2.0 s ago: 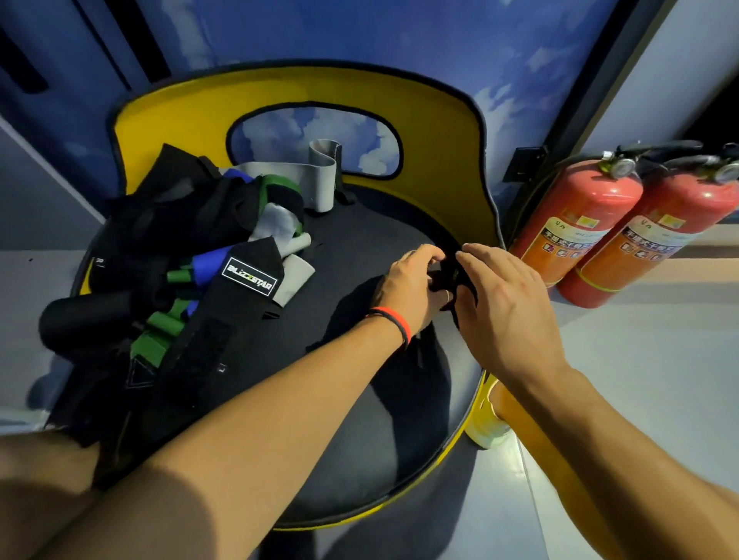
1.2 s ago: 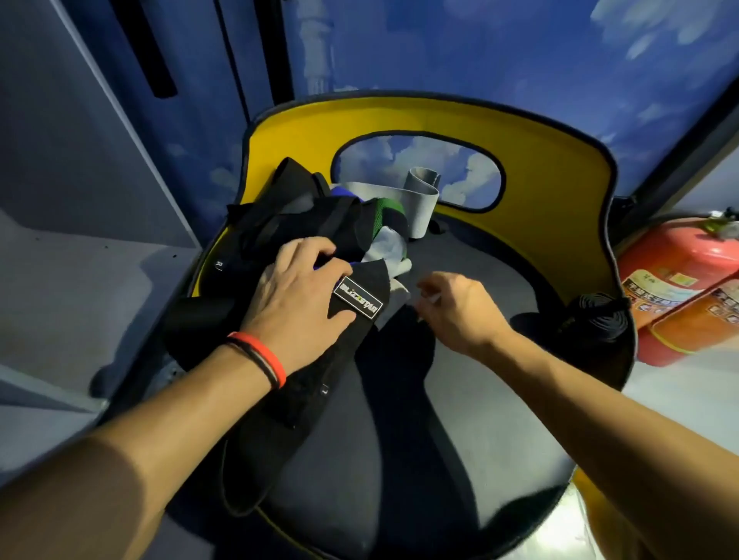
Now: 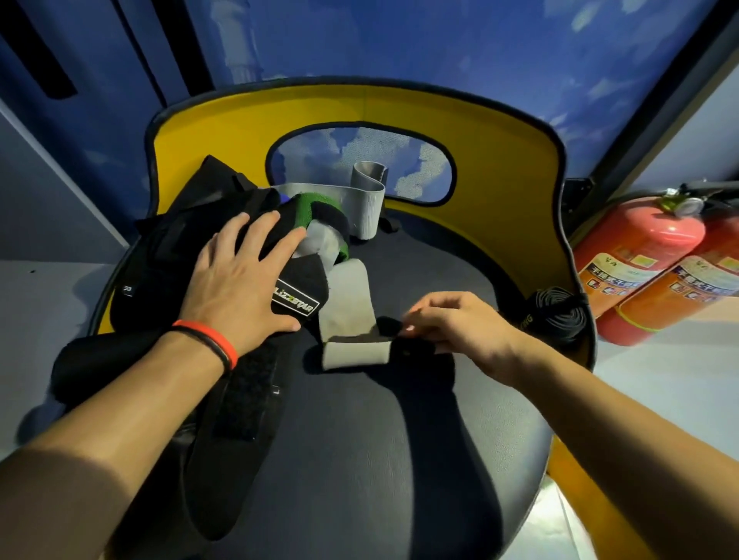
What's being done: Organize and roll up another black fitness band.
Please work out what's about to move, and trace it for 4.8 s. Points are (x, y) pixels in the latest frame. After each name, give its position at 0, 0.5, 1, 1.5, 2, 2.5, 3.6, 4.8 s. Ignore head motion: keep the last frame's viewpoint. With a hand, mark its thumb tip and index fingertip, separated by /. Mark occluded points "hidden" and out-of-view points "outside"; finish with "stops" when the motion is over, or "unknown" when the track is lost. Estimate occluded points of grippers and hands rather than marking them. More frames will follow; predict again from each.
black BLIZZSTAR strap: (289, 309) (296, 312) (286, 302) (277, 226) (203, 221) (181, 249) (188, 378) (199, 368)
green XTEP strap: (320, 216) (320, 216) (331, 238) (328, 177) (278, 181) (284, 206) (325, 199) (334, 180)
blue BLIZZSTAR strap: (276, 202) (276, 202) (276, 202) (283, 290) (258, 269) (235, 268) (268, 281) (272, 243)
grey elastic strap: (350, 323) (351, 323) (340, 331) (362, 210) (318, 243) (293, 322) (403, 288) (403, 288)
left hand: (300, 334)/(297, 228) (284, 342)/(319, 243) (276, 308)/(298, 232) (323, 248)/(312, 221) (243, 239)/(230, 218) (215, 251)/(163, 169) (268, 293)/(258, 281) (247, 269)/(266, 218)
right hand: (406, 314)/(406, 323) (344, 244)/(350, 235) (331, 280)/(328, 225) (394, 236)/(390, 225) (335, 338)/(323, 289) (326, 334)/(306, 265) (307, 308)/(334, 233) (334, 258)/(359, 220)

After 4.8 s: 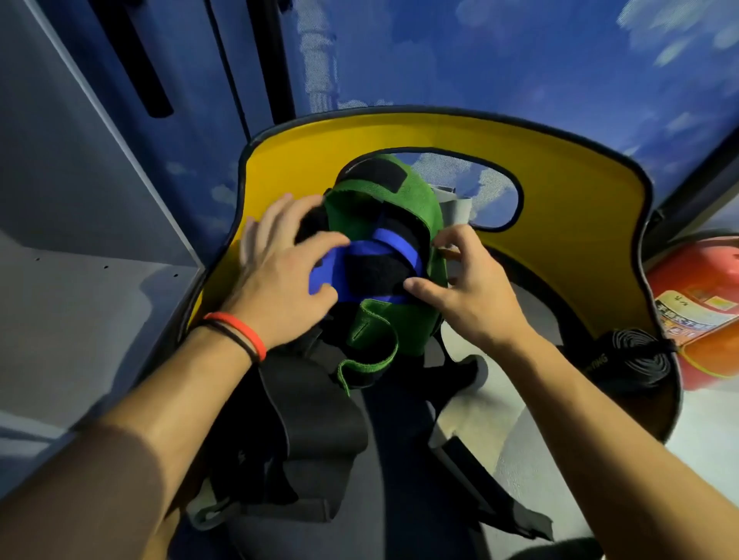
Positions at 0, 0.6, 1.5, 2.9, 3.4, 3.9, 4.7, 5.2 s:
black XUEYING wrist wrap: hidden (344, 286) (374, 306) (553, 371) (464, 378) (530, 347) (567, 311) (523, 325)
black BLIZZSTAR strap: (300, 387) (228, 360) stops
green XTEP strap: (398, 202) (378, 217) (401, 217) (401, 217) (401, 217) (401, 217) (401, 217) (395, 233)
blue BLIZZSTAR strap: (352, 266) (332, 233) (341, 252) (387, 254) (376, 277) stops
left hand: (323, 287)/(345, 240) (307, 305)/(335, 216) (319, 347)/(349, 258) (367, 302)/(347, 257) (399, 367)/(444, 306) (455, 404)/(463, 367) (435, 418)/(417, 405) (348, 359)/(370, 348)
right hand: (407, 282)/(434, 247) (453, 320)/(436, 296) (371, 318)/(376, 323) (559, 359)/(557, 367) (467, 348)/(457, 354) (549, 301)/(544, 294) (591, 269)/(597, 272) (554, 298)/(566, 314)

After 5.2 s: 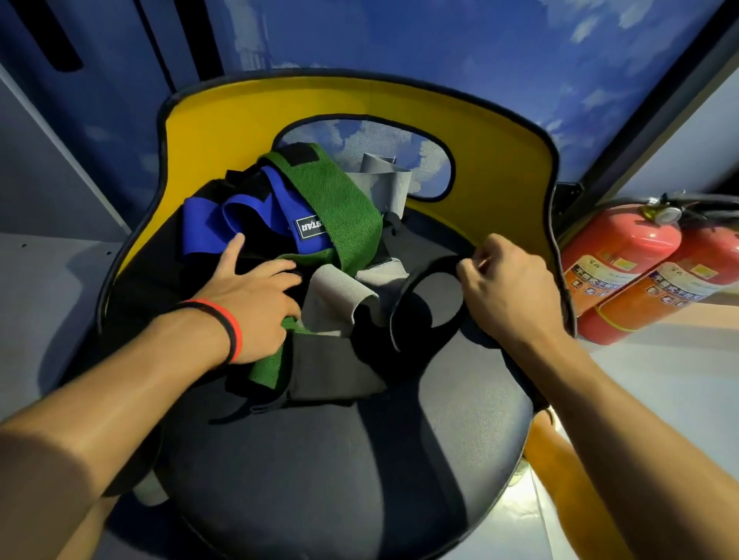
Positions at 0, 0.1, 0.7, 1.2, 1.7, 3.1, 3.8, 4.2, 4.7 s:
black XUEYING wrist wrap: (445, 283) (430, 293) (358, 264) (347, 267) (456, 306) (461, 326) (454, 328) (455, 325) (460, 322)
green XTEP strap: (335, 202) (336, 206) (322, 182) (322, 182) (322, 182) (355, 223) (347, 227) stops
left hand: (282, 322)/(306, 312) (311, 299)/(324, 298) (357, 281)/(355, 239) (313, 228)/(296, 158) (434, 245)/(463, 194) (389, 436)/(405, 389) (403, 390)/(360, 388) (372, 380)/(354, 353) (362, 403)/(360, 404)
right hand: (470, 256)/(480, 270) (455, 263)/(465, 281) (364, 310)/(381, 287) (388, 321)/(382, 323) (459, 343)/(450, 349) (405, 366)/(407, 375) (397, 352)/(396, 364) (397, 344)/(403, 360) (400, 339)/(436, 358)

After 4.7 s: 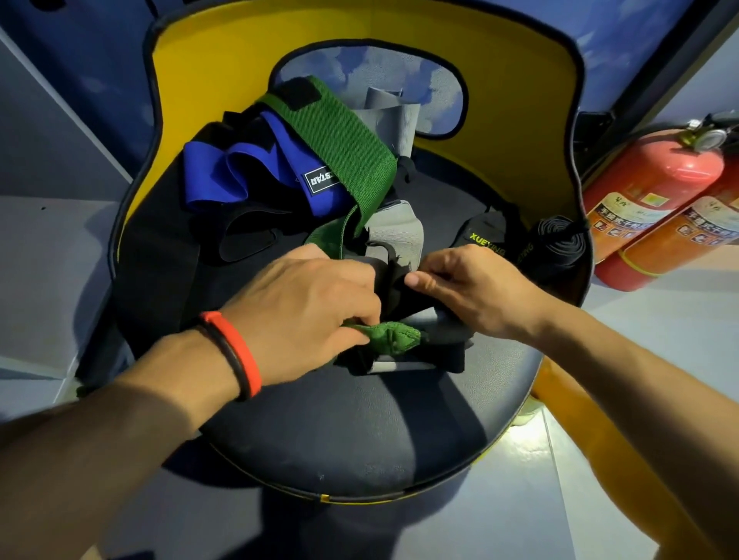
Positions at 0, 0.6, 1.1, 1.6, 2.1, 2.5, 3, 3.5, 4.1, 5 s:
black XUEYING wrist wrap: (468, 254) (476, 282) (483, 277) (438, 264) stops
black BLIZZSTAR strap: (156, 271) (156, 271) (156, 271) (207, 234) (260, 195) (234, 162) (202, 188) (227, 223) (121, 160) (211, 222)
green XTEP strap: (344, 148) (344, 146) (341, 144) (313, 137) (325, 139) (314, 174) (299, 195) (325, 230) (368, 240) (340, 200)
blue BLIZZSTAR strap: (262, 169) (262, 169) (262, 169) (259, 158) (282, 139) (319, 116) (295, 127) (291, 140) (316, 181) (303, 158)
grey elastic strap: (393, 237) (393, 237) (393, 237) (393, 237) (393, 237) (295, 266) (248, 296) (289, 340) (318, 328) (266, 379)
left hand: (367, 334)/(365, 335) (353, 383)/(395, 338) (312, 321)/(333, 305) (267, 248)/(278, 235) (232, 199)/(262, 169) (206, 157)/(226, 102) (181, 162)/(192, 115) (238, 188)/(241, 163) (38, 80)/(53, 63) (220, 238)/(231, 226)
right hand: (405, 275)/(444, 294) (441, 355)/(450, 358) (416, 339)/(413, 334) (343, 275)/(349, 256) (298, 337)/(292, 247) (319, 250)/(302, 223) (297, 195)/(326, 191) (331, 173)/(358, 169) (388, 195)/(396, 205) (275, 262)/(241, 196)

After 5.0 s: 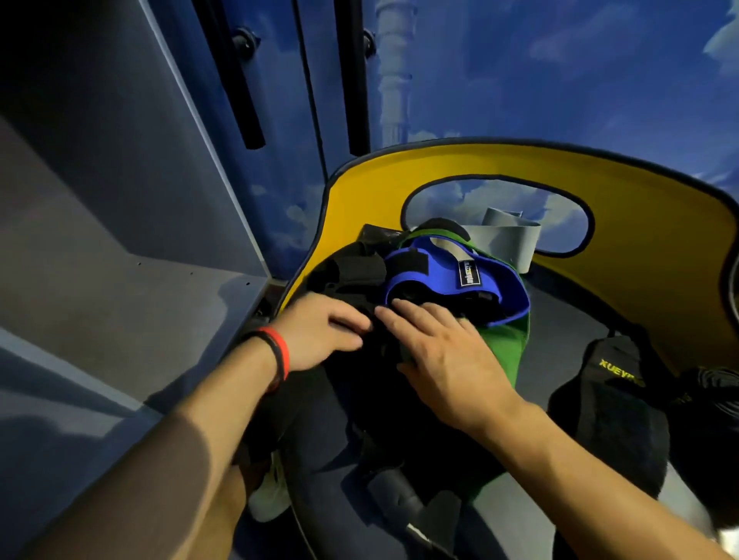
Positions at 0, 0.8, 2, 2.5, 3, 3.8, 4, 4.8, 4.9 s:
black BLIZZSTAR strap: (358, 329) (382, 348) (451, 330) (469, 325) (471, 363) (425, 290) (465, 302) (513, 363) (519, 361)
green XTEP strap: (502, 346) (502, 346) (473, 481) (431, 264) (441, 270) (410, 208) (420, 218) (482, 258) (479, 266)
blue BLIZZSTAR strap: (445, 277) (445, 277) hidden hidden (462, 298) (412, 227) (334, 311) (440, 310) (434, 315)
grey elastic strap: (404, 502) (404, 502) (404, 502) (435, 457) (440, 515) (349, 485) (345, 492) (329, 502) (329, 502)
left hand: (358, 340)/(369, 331) (290, 378)/(266, 327) (379, 224)/(402, 266) (400, 310)/(392, 300) (409, 358)/(406, 343) (407, 276)/(394, 261) (442, 325)/(440, 296) (449, 326)/(448, 244) (443, 352)/(426, 264)
right hand: (403, 370)/(383, 307) (425, 337)/(438, 342) (521, 278)/(501, 265) (540, 269)/(536, 255) (534, 311)/(542, 306) (422, 348)/(433, 296) (482, 320)/(465, 298) (514, 311)/(503, 308) (522, 310)/(517, 313)

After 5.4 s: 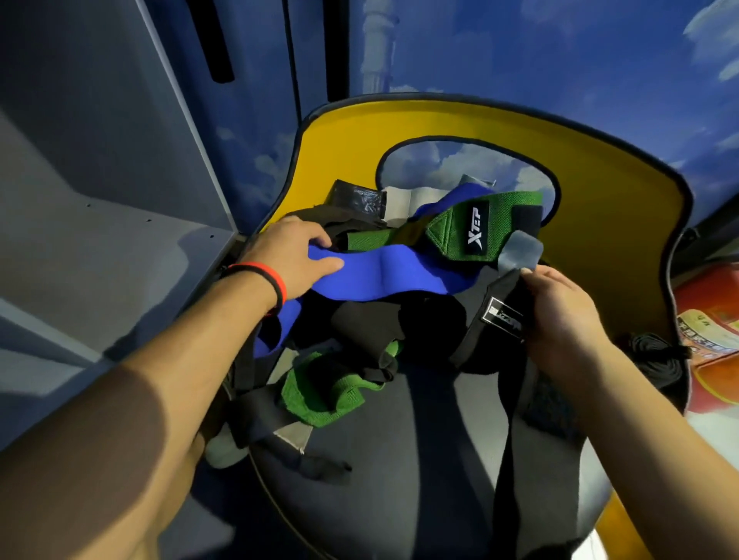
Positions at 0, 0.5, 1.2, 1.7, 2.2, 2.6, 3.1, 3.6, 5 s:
black BLIZZSTAR strap: (497, 318) (444, 357) (464, 392) (464, 392) (464, 392) (464, 392) (512, 408) (430, 333) (404, 286)
green XTEP strap: (483, 227) (461, 262) (399, 239) (399, 239) (399, 239) (399, 239) (494, 307) (429, 249) (438, 213)
blue BLIZZSTAR strap: (387, 272) (367, 277) (382, 309) (353, 308) (348, 301) (399, 310) (380, 319) (342, 288) (340, 266)
grey elastic strap: (291, 433) (291, 433) (291, 433) (291, 433) (291, 433) (291, 433) (297, 432) (302, 431) (387, 205)
light grey wrap with red label: (416, 202) (416, 202) (416, 202) (416, 202) (416, 202) (416, 202) (496, 184) (572, 205) (528, 275)
black wrist wrap with yellow lettering: (329, 219) (329, 219) (329, 219) (321, 224) (348, 185) (431, 238) (572, 224) (622, 264) (445, 400)
left hand: (341, 255)/(330, 240) (347, 281)/(340, 230) (359, 351)/(358, 270) (292, 257)/(319, 242) (328, 213)/(356, 176) (418, 258)/(450, 238) (518, 453)/(543, 387) (440, 336)/(455, 291) (426, 374)/(426, 336)
right hand: (517, 273)/(508, 274) (469, 306)/(492, 335) (417, 328)/(437, 257) (395, 337)/(422, 263) (400, 326)/(428, 252) (432, 261)/(429, 237) (590, 241)/(608, 232) (623, 283)/(656, 281) (509, 345)/(513, 329)

